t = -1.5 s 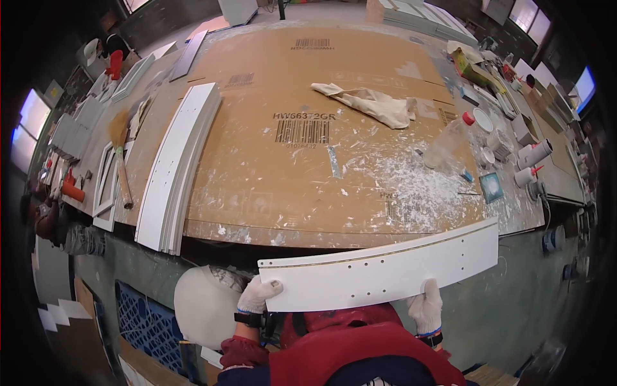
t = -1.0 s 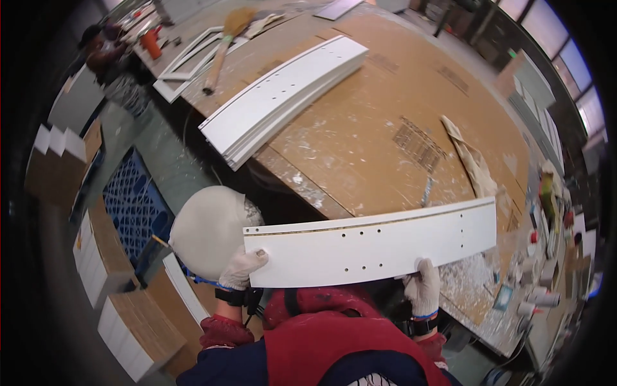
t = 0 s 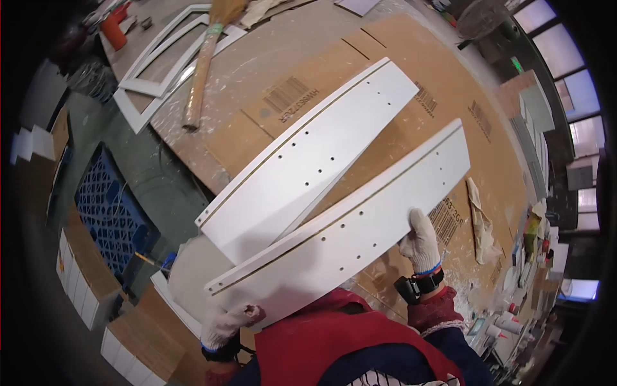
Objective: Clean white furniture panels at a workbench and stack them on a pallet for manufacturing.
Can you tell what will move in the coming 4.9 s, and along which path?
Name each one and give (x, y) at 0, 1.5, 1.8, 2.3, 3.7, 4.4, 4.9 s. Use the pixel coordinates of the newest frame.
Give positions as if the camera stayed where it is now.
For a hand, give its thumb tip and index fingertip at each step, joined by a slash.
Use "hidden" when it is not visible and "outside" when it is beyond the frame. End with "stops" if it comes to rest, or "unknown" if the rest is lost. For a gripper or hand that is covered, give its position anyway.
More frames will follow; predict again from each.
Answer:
white drilled furniture panel: (353, 234) (321, 155) (321, 167) (319, 169) (363, 150) (353, 281) (355, 379)
stack of white furniture panels: (307, 162) (310, 148) (312, 159) (310, 161) (358, 169) (359, 263) (372, 363)
left hand: (242, 297)/(248, 290) (192, 251)/(197, 249) (176, 242)/(185, 234) (178, 242)/(184, 234) unknown
right hand: (415, 210)/(403, 200) (401, 80)/(392, 94) (409, 101)/(402, 115) (405, 100)/(400, 113) (416, 135)/(401, 134) (436, 277)/(432, 260) outside/(403, 382)

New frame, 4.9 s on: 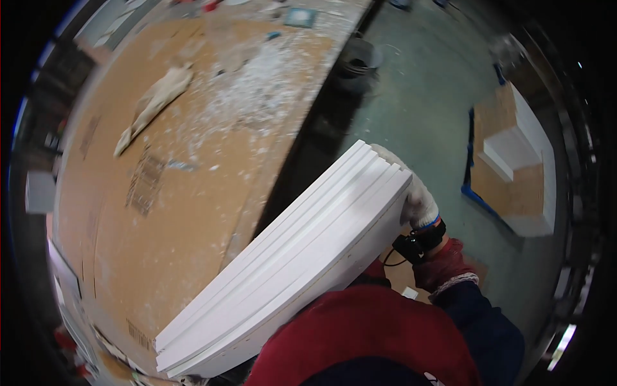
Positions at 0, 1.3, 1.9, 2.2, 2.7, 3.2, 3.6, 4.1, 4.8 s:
white drilled furniture panel: (313, 289) (456, 151) (494, 157) (501, 154) (492, 166) (481, 173) (484, 170) (487, 167) (484, 163)
stack of white furniture panels: (289, 265) (459, 151) (495, 156) (501, 153) (492, 165) (481, 173) (484, 170) (487, 167) (484, 163)
right hand: (407, 186)/(368, 150) (488, 235)/(477, 228) (514, 202)/(510, 202) (517, 192)/(512, 191) (505, 196)/(509, 190) (496, 182)/(495, 181) (502, 177)/(500, 176) (506, 179)/(505, 183) (505, 176)/(506, 181)

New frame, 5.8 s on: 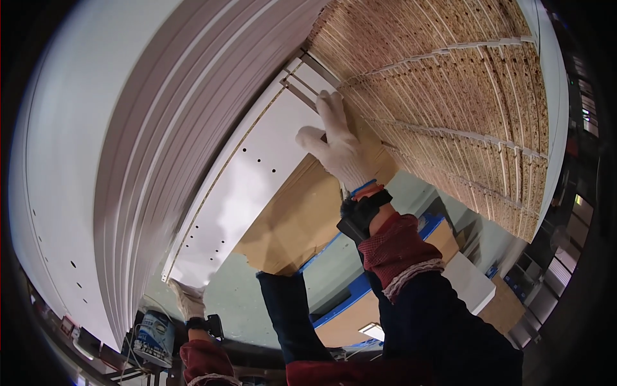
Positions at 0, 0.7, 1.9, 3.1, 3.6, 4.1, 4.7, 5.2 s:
white drilled furniture panel: (237, 188) (236, 189) (248, 185) hidden (247, 178) (237, 197) (226, 219) (200, 249)
stack of white furniture panels: (237, 188) (236, 190) (251, 180) hidden (251, 179) (247, 191) (241, 205) (213, 235)
left hand: (171, 283)/(180, 274) (169, 281)/(175, 278) (191, 260)/(196, 253) (197, 263)/(215, 251) (190, 263)/(203, 245) (198, 264)/(204, 246) (209, 278)/(229, 252) (214, 255)/(219, 235)
right hand: (307, 130)/(322, 99) (318, 126)/(319, 115) (378, 87)/(363, 82) (316, 107)/(302, 115) (348, 87)/(321, 86) (329, 103)/(341, 76) (272, 163)/(264, 159) (218, 220)/(230, 207)

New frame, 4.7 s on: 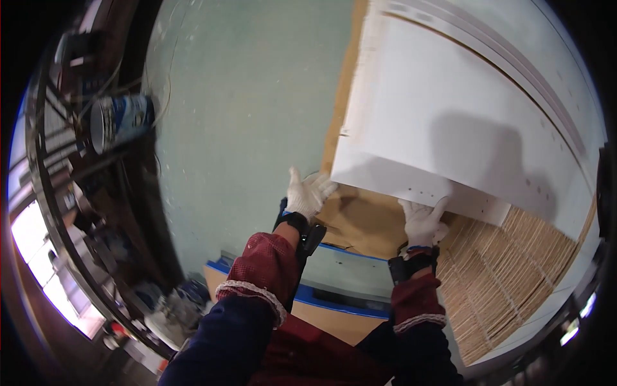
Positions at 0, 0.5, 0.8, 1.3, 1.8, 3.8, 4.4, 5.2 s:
white drilled furniture panel: (415, 187) (400, 178) (396, 173) (394, 180) hidden (433, 185) stops
stack of white furniture panels: (415, 189) (408, 182) (404, 177) (402, 186) hidden (426, 183) stops
left hand: (289, 168)/(320, 176) (324, 167)/(349, 165) (326, 171)/(348, 167) (313, 173)/(334, 174) (290, 174)/(315, 184) (344, 189)/(342, 190) (346, 129)/(341, 139) (354, 130)/(338, 136)
right hand: (451, 201)/(435, 185) (405, 177)/(391, 172) (405, 175)/(390, 168) (403, 189)/(383, 179) (472, 225)/(464, 212) (343, 337)/(348, 330) (236, 270)/(240, 261) (269, 179)/(278, 169)

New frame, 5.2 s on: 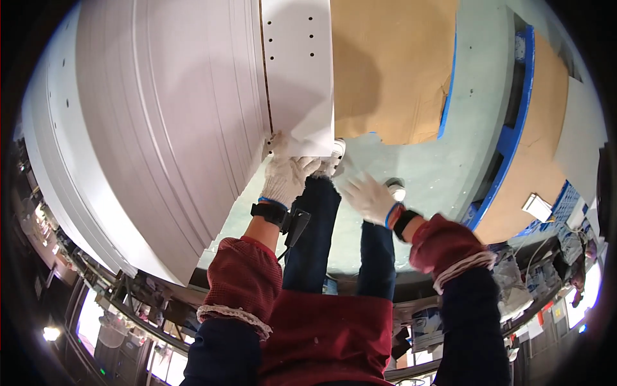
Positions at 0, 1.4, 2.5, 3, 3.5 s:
left hand: (282, 133)/(303, 136) (326, 161)/(322, 135) (341, 190)/(334, 164) (442, 262)/(438, 253) (467, 286)/(466, 282)
right hand: (360, 201)/(350, 191) (345, 279)/(348, 276) (378, 304)/(374, 298) (403, 323)/(400, 322) (425, 337)/(425, 335)

